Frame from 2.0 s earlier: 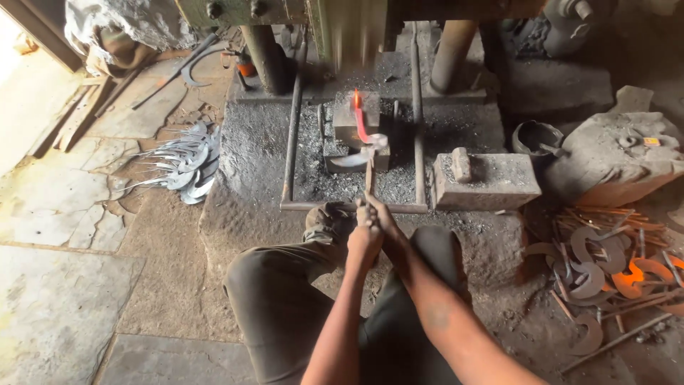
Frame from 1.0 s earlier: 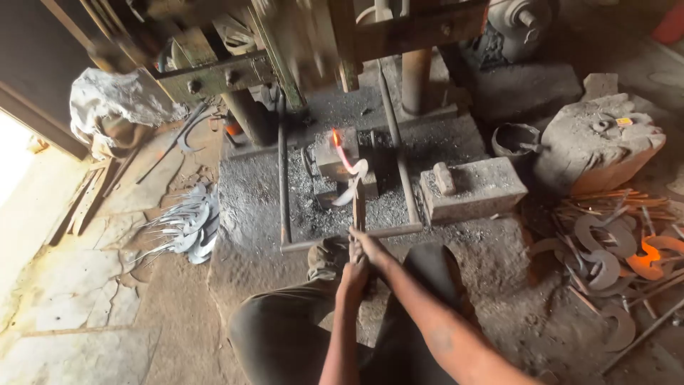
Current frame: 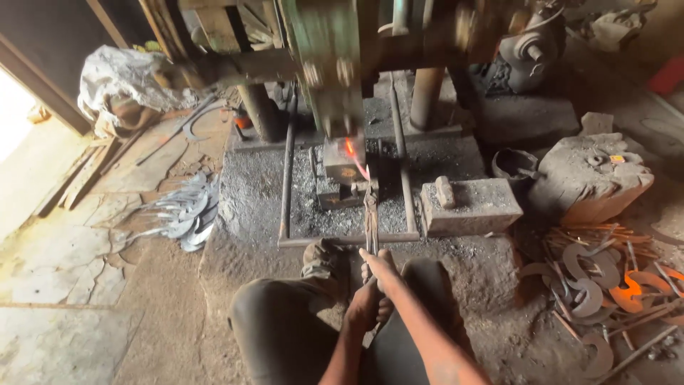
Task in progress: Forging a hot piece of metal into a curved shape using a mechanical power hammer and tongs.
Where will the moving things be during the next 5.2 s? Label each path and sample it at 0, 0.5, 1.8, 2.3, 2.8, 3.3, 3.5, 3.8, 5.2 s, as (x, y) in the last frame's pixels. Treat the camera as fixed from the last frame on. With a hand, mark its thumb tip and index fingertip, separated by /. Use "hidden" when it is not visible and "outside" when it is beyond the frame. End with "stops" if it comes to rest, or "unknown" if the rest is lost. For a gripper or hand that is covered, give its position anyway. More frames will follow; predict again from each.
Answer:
long metal tongs: (371, 230) (365, 235) (368, 238) (369, 241) (365, 243) (372, 241) (367, 236) (362, 233) (378, 231)
curved sickle blank with hot tang: (366, 176) (363, 193) (362, 185) (366, 192) (363, 199) (365, 187) (364, 192) (360, 192) (372, 180)
left hand: (377, 272)/(381, 293) (370, 280)/(366, 289) (372, 278)/(378, 299) (375, 284)/(382, 300) (375, 290)/(374, 303) (377, 285)/(384, 307) (374, 276)/(378, 292) (372, 280)/(369, 289) (384, 272)/(388, 293)

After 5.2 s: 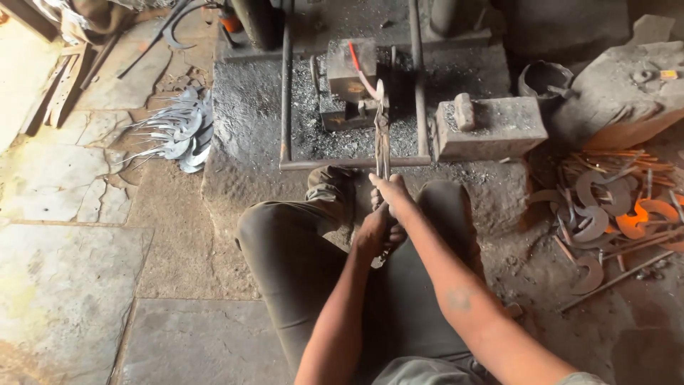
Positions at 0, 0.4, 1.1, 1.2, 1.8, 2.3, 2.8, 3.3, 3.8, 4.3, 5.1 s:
long metal tongs: (382, 154) (381, 158) (379, 157) (382, 157) (377, 147) (373, 129) (362, 113) (360, 110) (359, 114) (361, 120) (367, 161)
curved sickle blank with hot tang: (377, 94) (376, 99) (373, 101) (371, 97) (363, 83) (362, 77) (347, 60) (351, 65) (341, 65) (344, 70) (357, 104)
left hand: (386, 198)/(390, 218) (388, 202)/(394, 223) (389, 201)/(393, 220) (393, 200)/(397, 223) (398, 212)/(399, 221) (397, 180)/(397, 185) (382, 152)/(384, 159) (379, 150)/(383, 158) (382, 155)/(384, 163) (382, 166)/(385, 173) (388, 213)/(387, 218)
right hand: (368, 174)/(373, 184) (371, 177)/(377, 187) (369, 172)/(373, 181) (370, 177)/(377, 184) (366, 164)/(375, 177) (368, 144)/(378, 153) (361, 139)/(368, 145) (360, 138)/(366, 145) (358, 142)/(363, 149) (360, 143)/(367, 154) (367, 185)/(369, 198)

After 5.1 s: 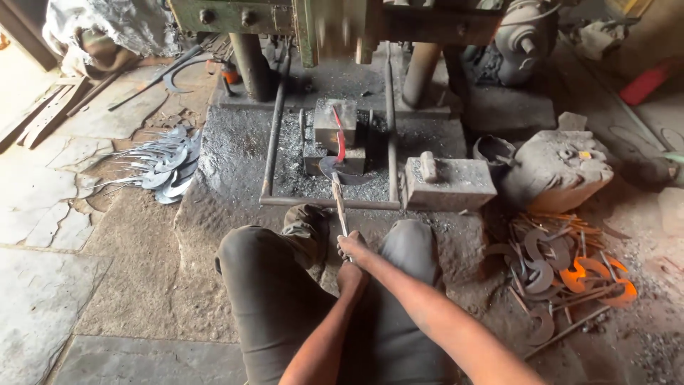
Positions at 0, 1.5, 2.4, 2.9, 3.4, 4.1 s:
long metal tongs: (340, 212) (332, 218) (228, 168) (330, 208) (448, 222) (444, 205)
curved sickle blank with hot tang: (335, 160) (345, 155) (175, 125) (143, 160) (143, 160) hidden
left hand: (357, 263)/(355, 269) (331, 281)/(329, 287) (353, 309)/(352, 311) unknown
right hand: (339, 235)/(340, 247) (319, 239)/(325, 249) (247, 189)/(261, 198) (332, 216)/(335, 225) (458, 212)/(458, 212) (451, 201)/(457, 203)

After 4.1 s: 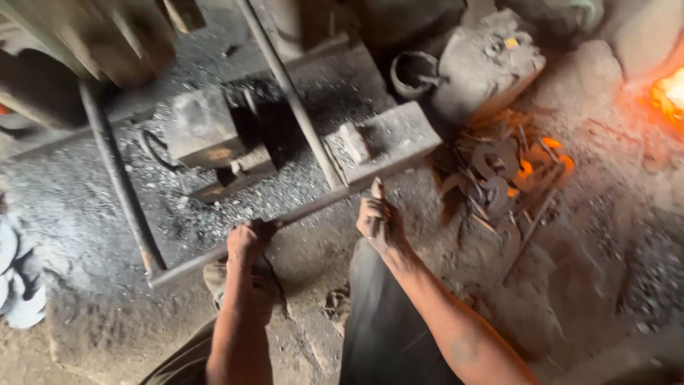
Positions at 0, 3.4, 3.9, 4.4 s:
long metal tongs: (376, 197) (623, 125) (617, 108) (497, 173)
curved sickle blank with hot tang: hidden hidden (670, 101) (617, 103)
left hand: (279, 227)/(265, 235) (608, 140)/(600, 137) (582, 125)/(570, 119) (462, 218)/(442, 213)

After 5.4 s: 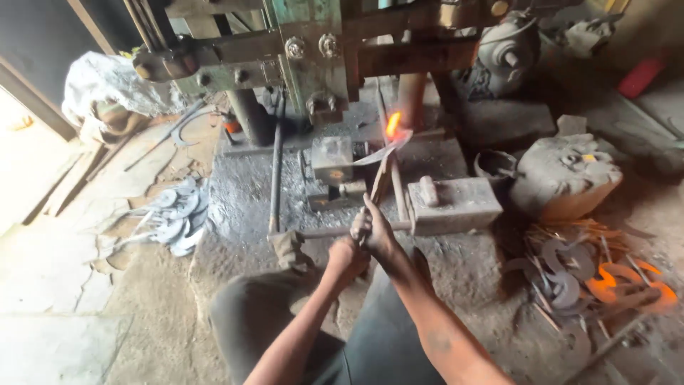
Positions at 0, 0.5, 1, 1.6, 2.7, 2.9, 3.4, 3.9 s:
long metal tongs: (377, 188) (356, 200) (353, 206) (348, 197) (344, 196) (344, 198) (348, 206) (351, 216)
curved sickle blank with hot tang: (393, 141) (350, 151) (347, 158) (344, 150) (339, 153) (337, 155) (340, 160) (345, 171)
left hand: (364, 251)/(359, 248) (363, 237)/(358, 248) (369, 253)/(360, 256) (358, 233)/(354, 249) (356, 236)/(355, 246) (356, 235)/(356, 247) (360, 249)/(357, 257) (362, 260)/(360, 267)
right hand: (367, 197)/(370, 215) (343, 214)/(349, 221) (352, 230)/(354, 230) (351, 205)/(347, 217) (347, 205)/(346, 217) (347, 204)/(346, 218) (353, 213)/(348, 229) (355, 225)/(354, 239)

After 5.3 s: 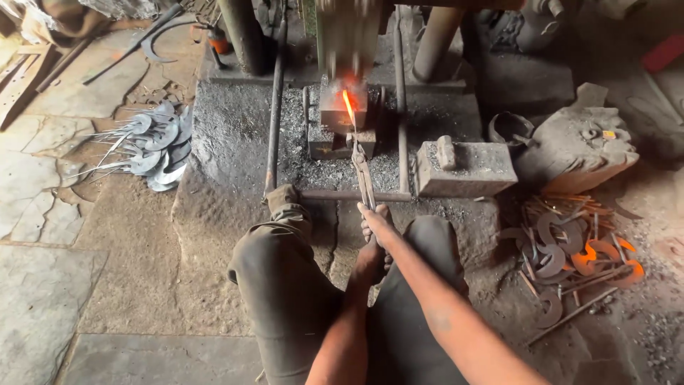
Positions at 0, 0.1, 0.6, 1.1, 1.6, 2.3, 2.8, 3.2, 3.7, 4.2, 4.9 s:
long metal tongs: (364, 185) (366, 183) (358, 178) (355, 179) (359, 186) (356, 180) (359, 182) (353, 181) stops
left hand: (375, 228)/(385, 248) (377, 227)/(385, 246) (363, 229)/(356, 240) (363, 230)/(351, 238) (372, 233)/(380, 246) (360, 227)/(354, 239) (371, 235)/(375, 242) (357, 227)/(350, 239) (375, 248)/(374, 246) (355, 231)/(346, 240) (368, 244)/(373, 241)
right hand: (358, 203)/(365, 217) (359, 201)/(366, 216) (359, 193)/(351, 203) (355, 193)/(353, 206) (353, 205)/(359, 220) (354, 195)/(356, 208) (350, 204)/(357, 217) (351, 193)/(351, 205) (347, 208)/(354, 220) (348, 196)/(344, 206) (343, 208)/(350, 222)

